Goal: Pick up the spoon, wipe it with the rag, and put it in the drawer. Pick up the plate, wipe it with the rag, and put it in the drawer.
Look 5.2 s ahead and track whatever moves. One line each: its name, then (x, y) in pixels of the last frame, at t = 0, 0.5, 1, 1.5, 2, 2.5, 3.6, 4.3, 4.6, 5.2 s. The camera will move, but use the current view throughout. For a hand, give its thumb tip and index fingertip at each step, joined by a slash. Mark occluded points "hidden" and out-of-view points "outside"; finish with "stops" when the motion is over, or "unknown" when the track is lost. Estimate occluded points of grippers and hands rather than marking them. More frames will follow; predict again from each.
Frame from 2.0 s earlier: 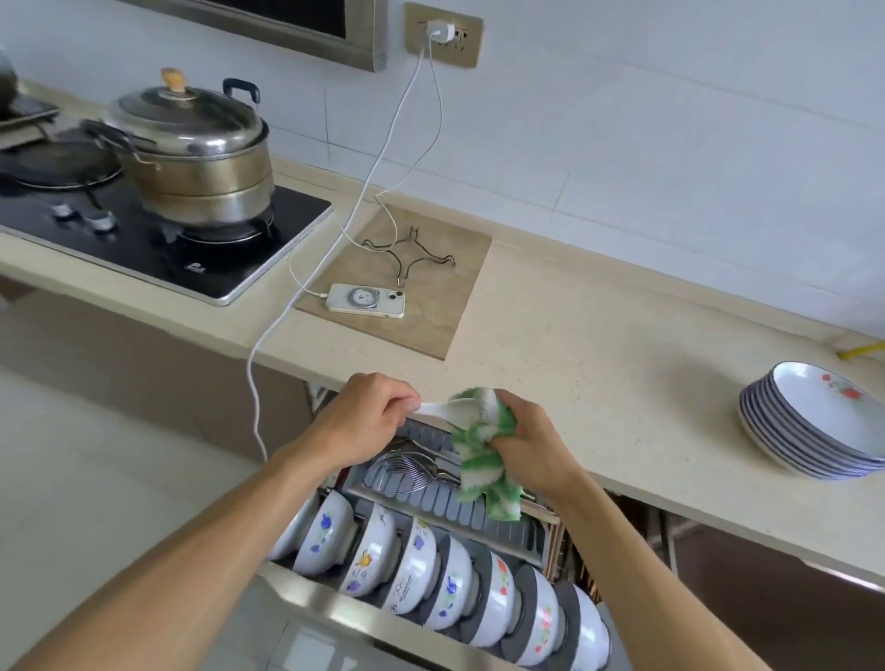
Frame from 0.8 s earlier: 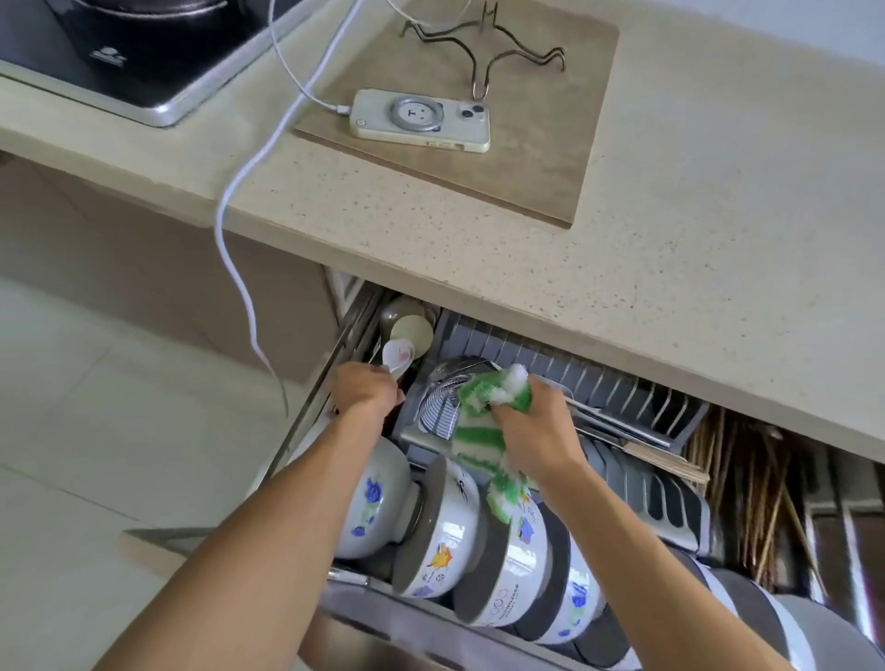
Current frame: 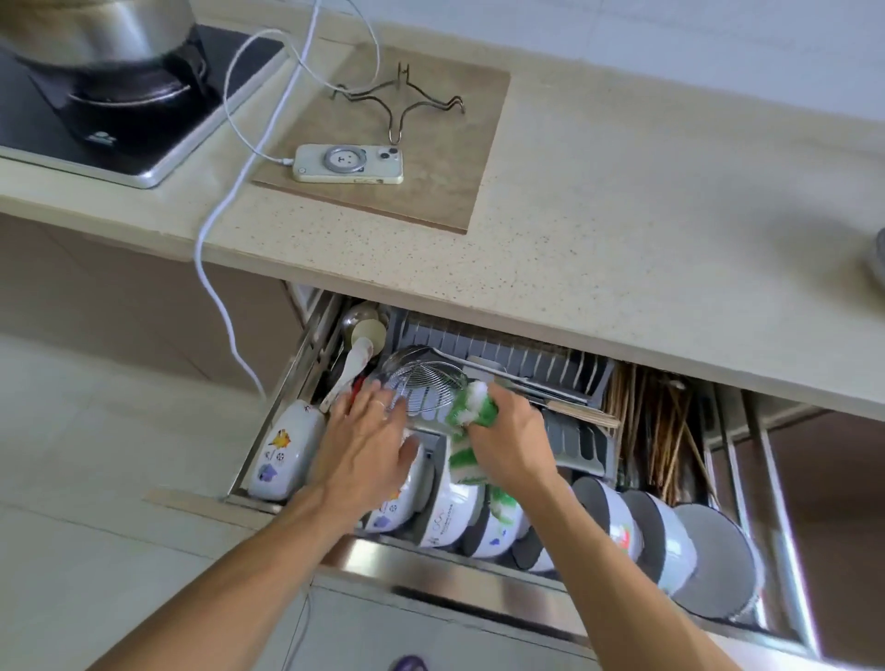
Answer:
green and white striped rag: (467, 436) outside (607, 565) (575, 472) (566, 431) (523, 470) (548, 548) outside outside outside
dish rack drawer with bowls and utensils: (519, 463) (516, 477) (524, 437) (530, 383) (528, 369) stops
drawer with blue tray and tea set: hidden hidden hidden hidden (520, 423) (500, 425) (479, 454) (566, 439) stops
left hand: (411, 436)/(397, 407) (476, 635)/(501, 576) (484, 548)/(501, 500) (492, 486)/(525, 402) (478, 427)/(508, 352) (479, 449)/(490, 402) (461, 500)/(477, 477) (526, 626)/(526, 587) outside/(865, 666) outside
right hand: (481, 427)/(468, 418) outside (618, 607)/(590, 546) (600, 485)/(602, 433) (573, 451)/(574, 404) (540, 465)/(539, 445) (557, 548)/(554, 506) (624, 668)/(600, 628) outside outside

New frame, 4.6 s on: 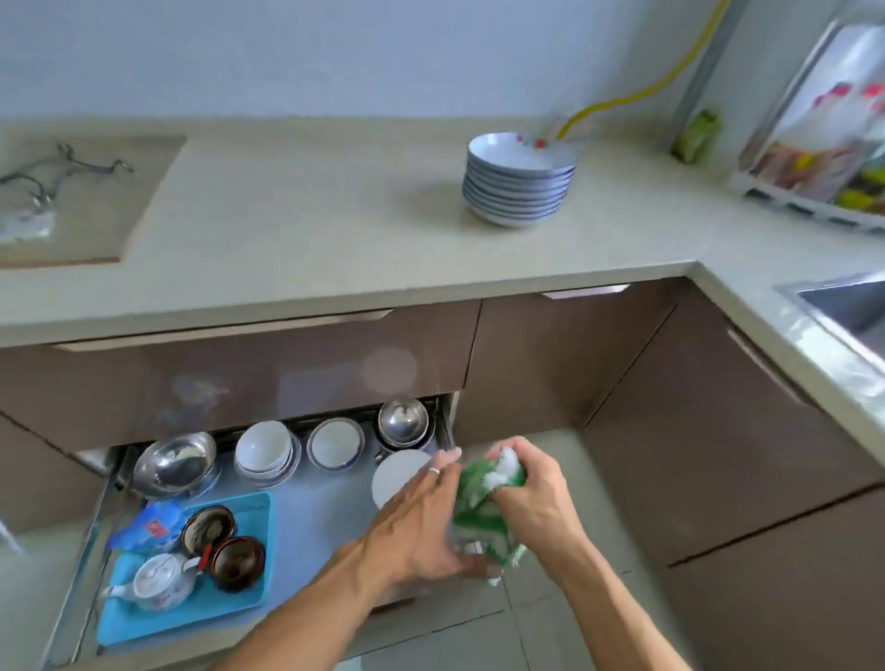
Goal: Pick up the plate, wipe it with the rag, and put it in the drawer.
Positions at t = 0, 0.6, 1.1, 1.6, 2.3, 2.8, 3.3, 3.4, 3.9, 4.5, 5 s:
green and white striped rag: (483, 509) (789, 307) outside outside outside outside outside outside outside outside outside
left hand: (505, 566)/(472, 453) (774, 310)/(825, 294) outside outside outside outside outside outside outside outside outside
right hand: (504, 500)/(487, 476) (831, 339)/(835, 255) outside outside outside outside outside outside outside outside outside

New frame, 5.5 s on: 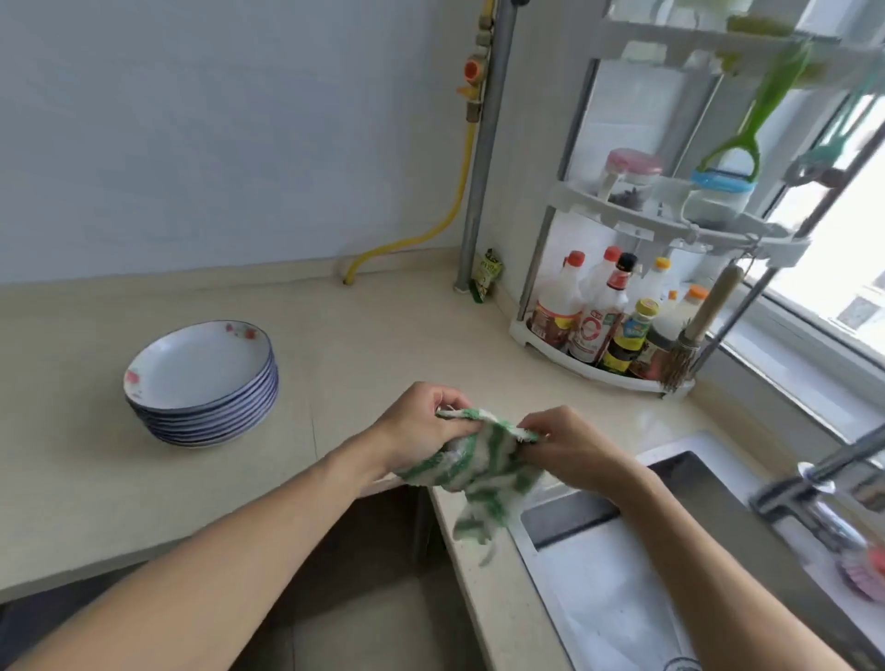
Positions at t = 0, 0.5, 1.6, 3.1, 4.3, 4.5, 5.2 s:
green and white striped rag: (480, 466) (325, 347) (282, 393) (665, 584) (683, 537) (692, 537) (679, 556)
white plate with red flowers and blue rim: (198, 365) (198, 365) (206, 369) (574, 471) (655, 495) (658, 488) (656, 510)
left hand: (481, 424)/(475, 430) (310, 404)/(322, 351) (145, 407)/(134, 398) (522, 447)/(532, 414) (627, 432)/(631, 429) (633, 423)/(637, 422) (637, 428)/(649, 435)
right hand: (521, 450)/(515, 455) (354, 333)/(328, 322) (268, 353)/(271, 362) (692, 537)/(672, 551) (647, 616)/(632, 510) (653, 624)/(649, 514) (672, 633)/(659, 541)

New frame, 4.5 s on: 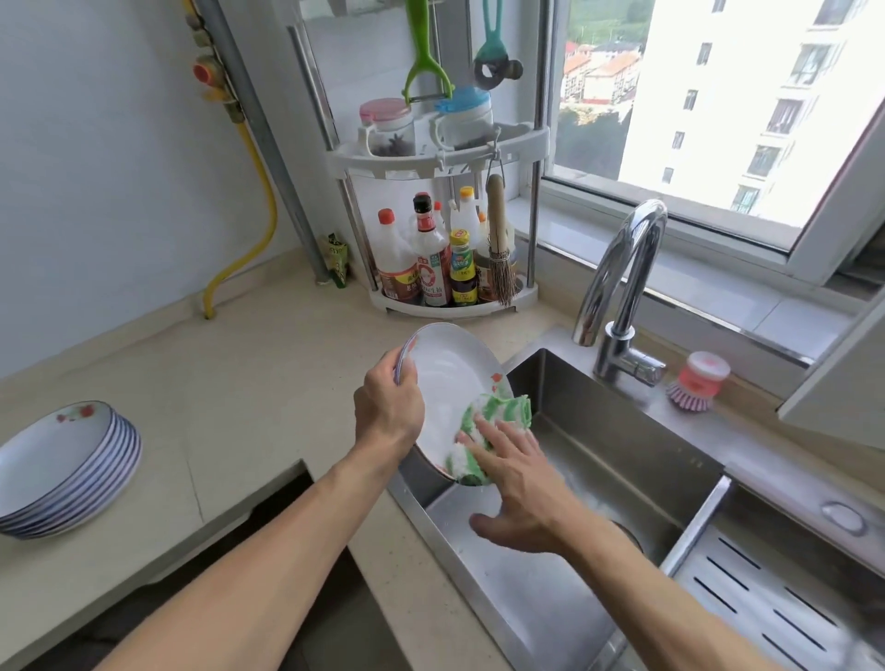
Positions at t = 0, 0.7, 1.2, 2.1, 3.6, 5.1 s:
green and white striped rag: (491, 427) (488, 447) (461, 438) (499, 437) (468, 442) (494, 455)
white plate with red flowers and blue rim: (454, 398) (461, 418) (466, 395) (457, 414) (430, 415) (453, 426)
left hand: (401, 353)/(418, 350) (413, 355)/(433, 356) (420, 388)/(402, 352) (394, 382)/(403, 353) (395, 398)/(381, 350) (397, 407)/(402, 373)
right hand: (470, 512)/(455, 423) (501, 512)/(462, 442) (473, 487)/(455, 461) (496, 499)/(476, 424) (461, 462)/(441, 446) (490, 546)/(460, 467)

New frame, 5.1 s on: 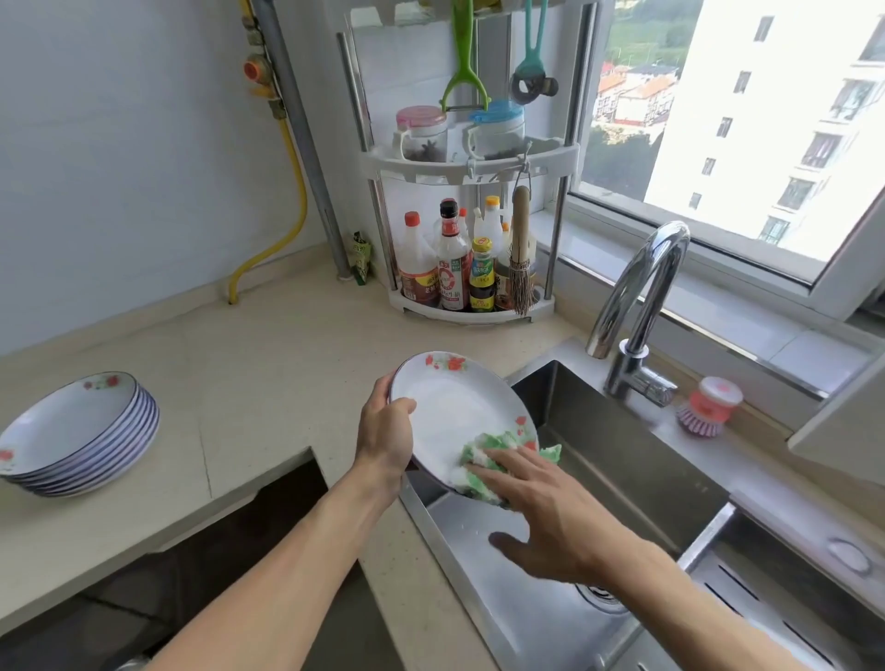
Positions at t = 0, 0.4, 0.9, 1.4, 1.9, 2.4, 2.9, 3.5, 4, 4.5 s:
green and white striped rag: (498, 458) (522, 447) (495, 448) (468, 389) (480, 373) (481, 372) (500, 377) (466, 376) (514, 367) (459, 362)
white plate with red flowers and blue rim: (462, 423) (477, 428) (465, 432) (446, 479) (452, 470) (448, 459) (469, 483) (445, 465) (459, 448) (453, 465)
left hand: (408, 402)/(416, 369) (422, 411)/(433, 387) (459, 465)/(458, 458) (481, 460)/(482, 425) (475, 465)/(474, 423) (484, 447)/(476, 407) (487, 472)/(490, 416) (482, 436)/(473, 411) (479, 452)/(473, 402) (467, 446)/(469, 412)
right hand: (487, 546)/(464, 466) (535, 485)/(507, 447) (512, 472)/(506, 457) (464, 390)/(449, 371) (480, 372)/(467, 371) (482, 377)/(481, 340) (496, 373)/(516, 406) (465, 390)/(461, 366) (513, 348)/(501, 378) (457, 371)/(453, 372)

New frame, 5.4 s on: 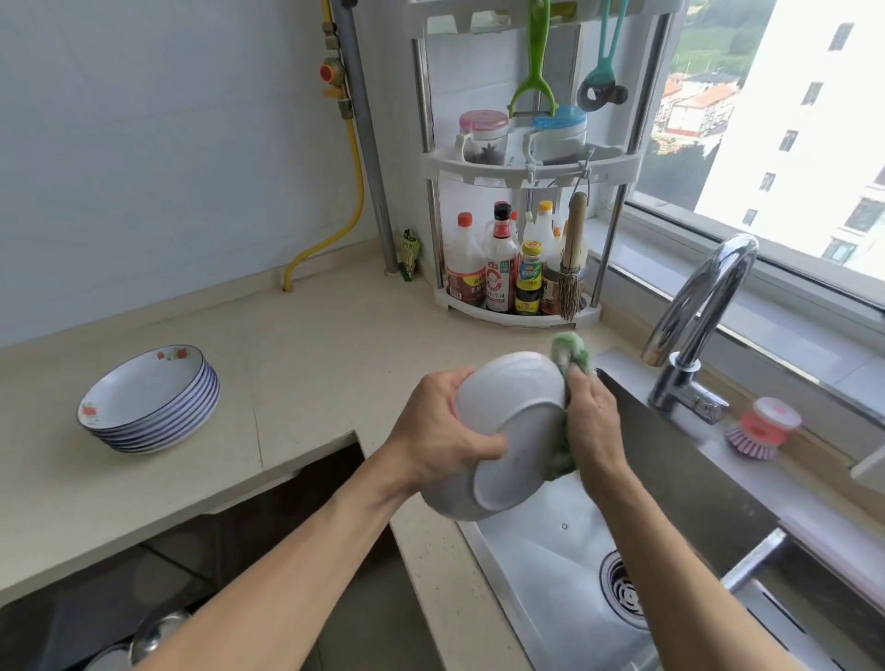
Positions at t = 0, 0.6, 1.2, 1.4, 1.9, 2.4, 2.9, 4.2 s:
green and white striped rag: (568, 367) (497, 367) (513, 362) (572, 381) (545, 360) (530, 369) (551, 380) (190, 508)
white plate with red flowers and blue rim: (498, 436) (485, 450) (485, 449) (501, 439) (495, 455) (494, 453) (498, 416) (166, 528)
left hand: (507, 448)/(500, 397) (507, 434)/(506, 402) (517, 440)/(504, 402) (523, 448)/(514, 396) (513, 465)/(523, 417) (525, 454)/(525, 403) (512, 415)/(495, 372) (179, 510)/(151, 477)
right hand: (567, 357)/(545, 379) (498, 384)/(492, 351) (514, 375)/(507, 356) (568, 365)/(541, 376) (530, 361)/(526, 389) (531, 377)/(519, 361) (547, 387)/(541, 366) (168, 505)/(184, 471)

